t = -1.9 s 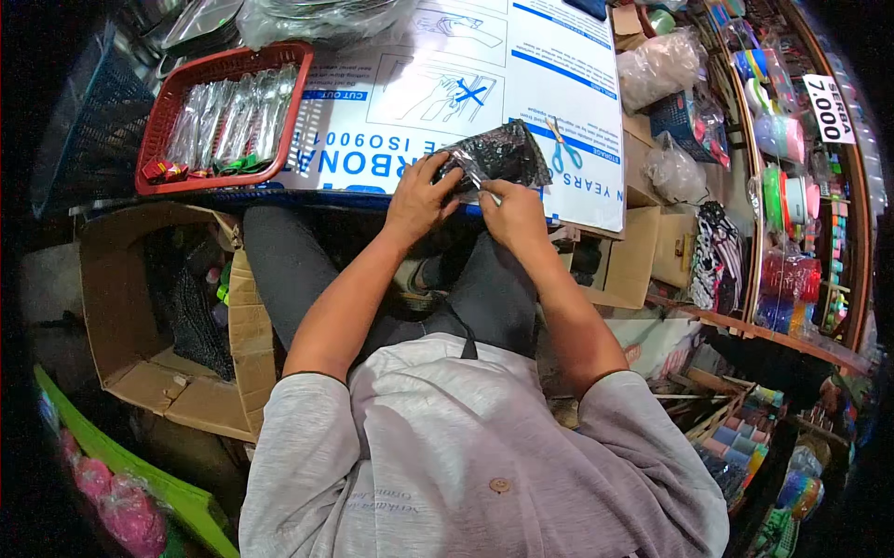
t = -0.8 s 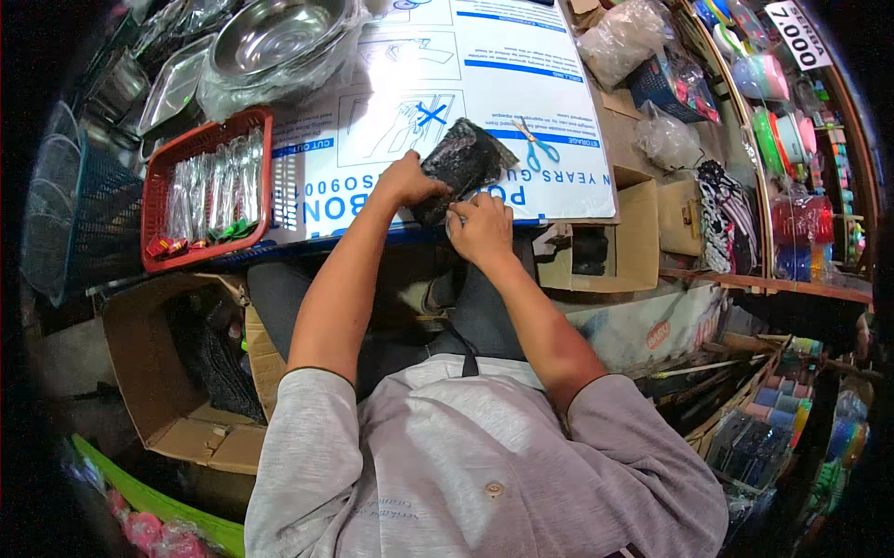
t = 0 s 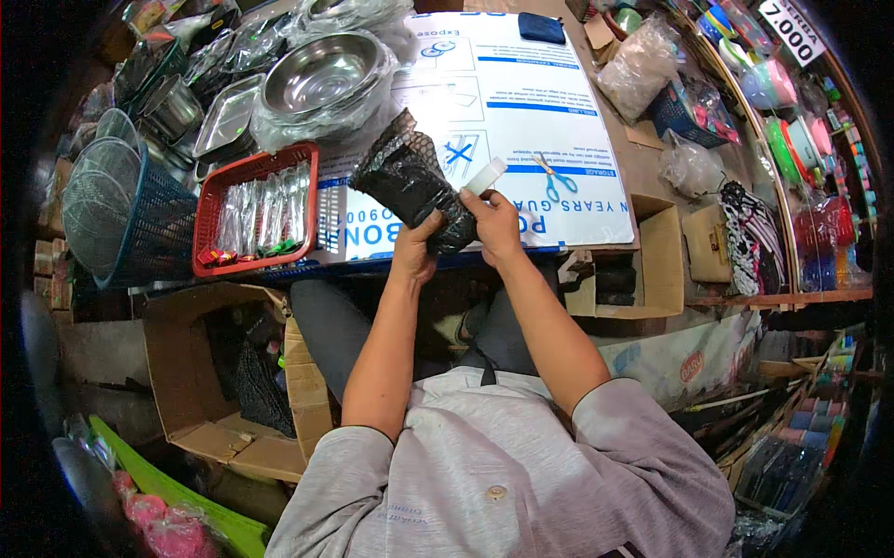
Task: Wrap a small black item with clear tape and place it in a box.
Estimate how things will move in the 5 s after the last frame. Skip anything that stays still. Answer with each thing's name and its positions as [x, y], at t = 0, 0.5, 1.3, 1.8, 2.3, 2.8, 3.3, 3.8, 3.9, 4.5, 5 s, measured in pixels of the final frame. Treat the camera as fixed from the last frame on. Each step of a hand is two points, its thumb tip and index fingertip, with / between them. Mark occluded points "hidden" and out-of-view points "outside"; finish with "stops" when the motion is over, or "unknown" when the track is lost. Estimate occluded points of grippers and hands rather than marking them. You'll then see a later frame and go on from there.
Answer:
black bubble-wrapped package: [413, 186] [437, 216] [438, 216] [443, 219] [443, 219] [443, 219] [443, 219] [443, 219] [443, 219] [462, 204] [433, 184]
roll of clear tape: [483, 180] [458, 189] [460, 166] [462, 163] [464, 163] [466, 163] [459, 159] [460, 158] [461, 159] [416, 151] [473, 242]
blue-handled scissors: [553, 179] [553, 179] [553, 179] [544, 178] [537, 189] [508, 215] [504, 206] [543, 189] [550, 197] stops
left hand: [439, 212]/[440, 202] [471, 219]/[436, 176] [477, 193]/[454, 148] [482, 189]/[467, 154] [486, 188]/[461, 148] [487, 188]/[464, 148] [482, 177]/[456, 146] [484, 180]/[451, 143] [484, 183]/[453, 144] [456, 177]/[414, 130] [471, 271]/[468, 233]
right hand: [461, 192]/[464, 192] [467, 214]/[474, 184] [475, 213]/[480, 182] [550, 194]/[555, 184] [549, 205]/[548, 192] [531, 228]/[516, 207] [525, 215]/[511, 203] [541, 199]/[546, 181] [496, 206]/[499, 186] [491, 169]/[482, 186] [472, 251]/[475, 215]

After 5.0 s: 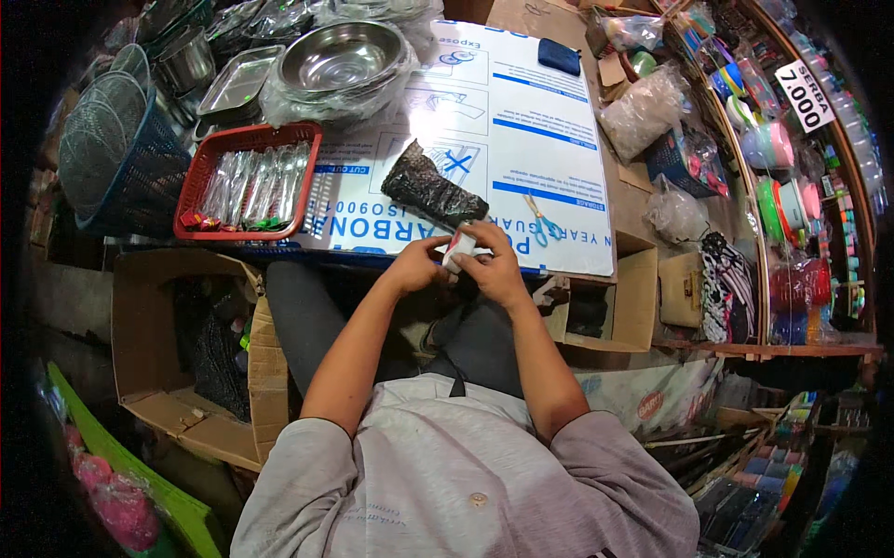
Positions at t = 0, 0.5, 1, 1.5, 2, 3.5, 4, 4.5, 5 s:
black bubble-wrapped package: [432, 188] [432, 188] [417, 181] [437, 180] [433, 174] [447, 204] [460, 203] [441, 204] [452, 206]
roll of clear tape: [460, 251] [480, 244] [534, 225] [524, 227] stops
left hand: [452, 280]/[454, 243] [461, 267]/[454, 234] [483, 216]/[442, 173] [444, 187]/[411, 173] [429, 203]/[407, 153] [438, 245]/[415, 191] [432, 234]/[432, 193] [436, 233]/[445, 202] [438, 242]/[446, 196]
right hand: [457, 260]/[465, 225] [476, 268]/[466, 249] [516, 228]/[512, 224] [498, 230]/[521, 197] [427, 211]/[460, 179] [445, 209]/[458, 191] [450, 219]/[489, 186] [437, 185]/[472, 180] [473, 178]/[485, 167]

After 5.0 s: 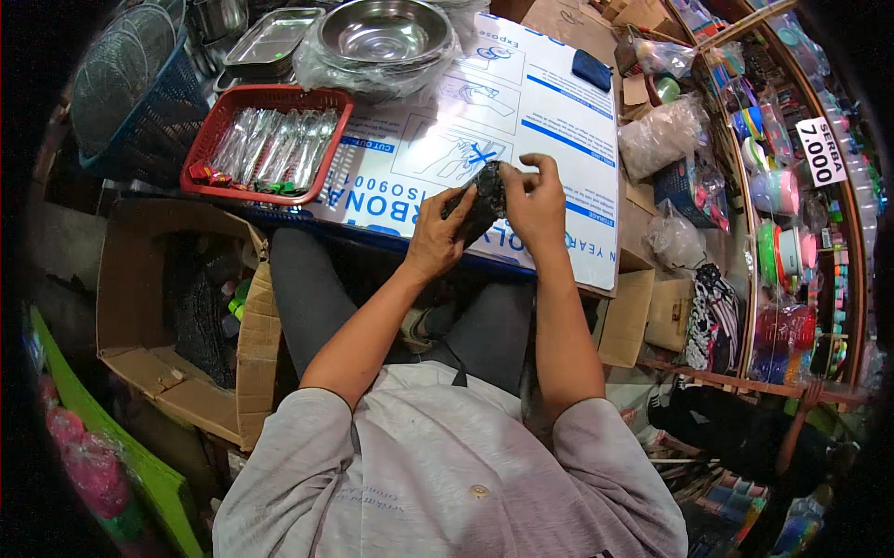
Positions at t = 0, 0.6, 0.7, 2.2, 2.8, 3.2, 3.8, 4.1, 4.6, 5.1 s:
black bubble-wrapped package: [483, 199] [480, 197] [485, 197] [469, 202] [453, 223] [443, 250] [444, 223] stops
left hand: [457, 232]/[477, 188] [455, 226]/[460, 192] [459, 223]/[463, 189] [465, 208]/[460, 197] [447, 216]/[437, 213] [434, 284]/[428, 258] [434, 244]/[427, 235] [432, 244]/[426, 234] [428, 232]/[426, 227] [433, 225]/[424, 219]
right hand: [508, 176]/[520, 168] [503, 207]/[524, 177] [505, 219]/[528, 197] [469, 207]/[471, 207] [461, 220]/[463, 220] [446, 285]/[450, 268] [449, 249]/[455, 243] [445, 249]/[446, 243] [437, 245]/[442, 239] [439, 239]/[443, 236]

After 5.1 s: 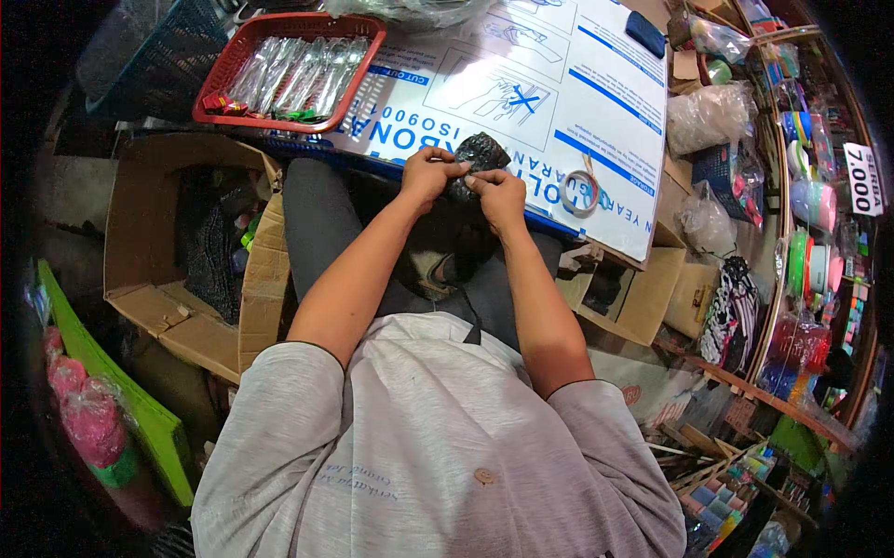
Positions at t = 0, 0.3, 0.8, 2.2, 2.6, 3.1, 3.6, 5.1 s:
black bubble-wrapped package: [476, 162] [479, 153] [476, 147] [477, 140] [489, 136] [485, 141] [483, 132] [449, 125]
left hand: [463, 165]/[454, 158] [470, 192]/[475, 170] [469, 181]/[473, 163] [447, 162]/[421, 152] [452, 165]/[446, 141] [426, 177]/[438, 154] [466, 164]/[451, 107] [429, 107]/[438, 100]
right hand: [468, 180]/[472, 178] [473, 170]/[474, 172] [477, 144]/[478, 144] [472, 178]/[469, 155] [480, 168]/[470, 142] [478, 170]/[469, 147] [497, 150]/[491, 125] [484, 143]/[479, 126]

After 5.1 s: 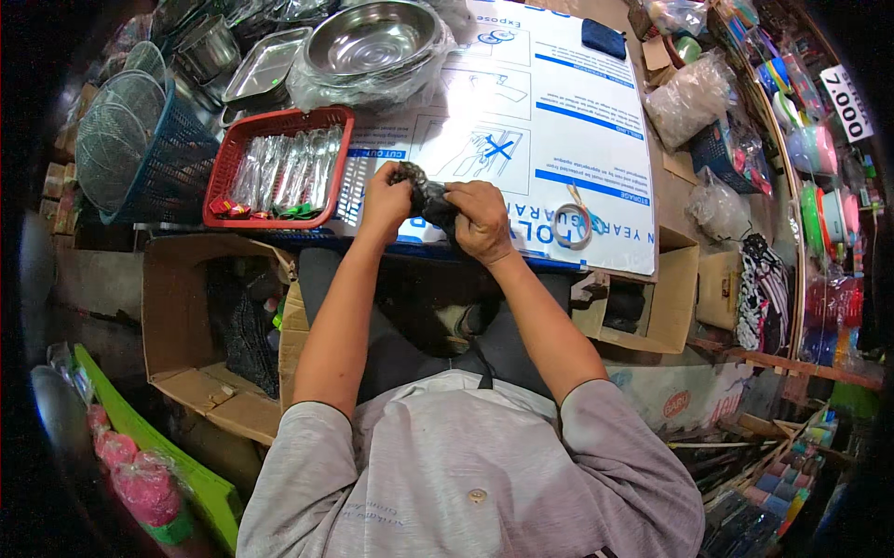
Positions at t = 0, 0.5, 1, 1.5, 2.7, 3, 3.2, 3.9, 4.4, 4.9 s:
black bubble-wrapped package: [429, 197] [437, 216] [440, 208] [451, 216] [430, 234] [428, 222] [423, 215] [446, 207] stops
left hand: [409, 182]/[416, 173] [425, 246]/[401, 182] [438, 219]/[428, 211] [445, 231]/[433, 211] [424, 240]/[416, 226] [425, 218]/[421, 204] [415, 213]/[414, 202] [427, 216]/[424, 202] [448, 226]/[439, 203] [456, 240]/[446, 207]
right hand: [463, 207]/[453, 193] [460, 224]/[454, 206] [445, 235]/[451, 220] [449, 229]/[453, 212] [428, 217]/[426, 216] [435, 206]/[437, 203] [422, 210]/[423, 203] [436, 213]/[433, 207] [452, 209]/[449, 202] [454, 208]/[451, 200]

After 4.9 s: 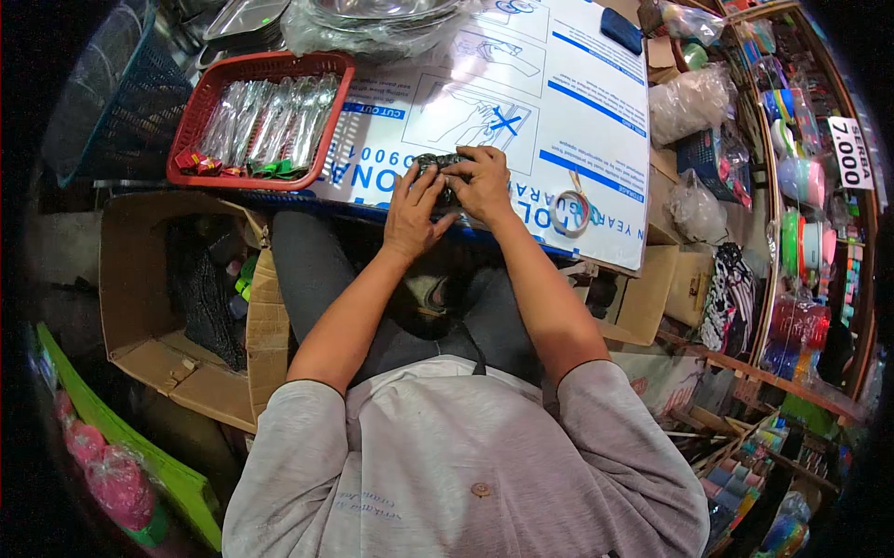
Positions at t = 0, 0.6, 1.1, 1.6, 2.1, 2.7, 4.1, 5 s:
black bubble-wrapped package: [444, 173] [461, 174] [466, 176] [472, 171] [477, 170] [461, 169] [469, 164] [479, 158]
roll of clear tape: [568, 213] [572, 210] [466, 143] [450, 136] [461, 137] [484, 169] [466, 205] [461, 186]
left hand: [447, 213]/[442, 177] [449, 207]/[445, 180] [466, 207]/[459, 179] [471, 206]/[465, 182] [472, 203]/[468, 183] [475, 195]/[461, 180] [453, 189]/[450, 180] [442, 178]/[441, 170]
right hand: [449, 180]/[446, 170] [567, 231]/[571, 222] [461, 111]/[461, 111] [431, 112]/[430, 120] [427, 122]/[434, 127] [511, 187]/[508, 163] [478, 215]/[479, 204] [474, 182]/[460, 178]

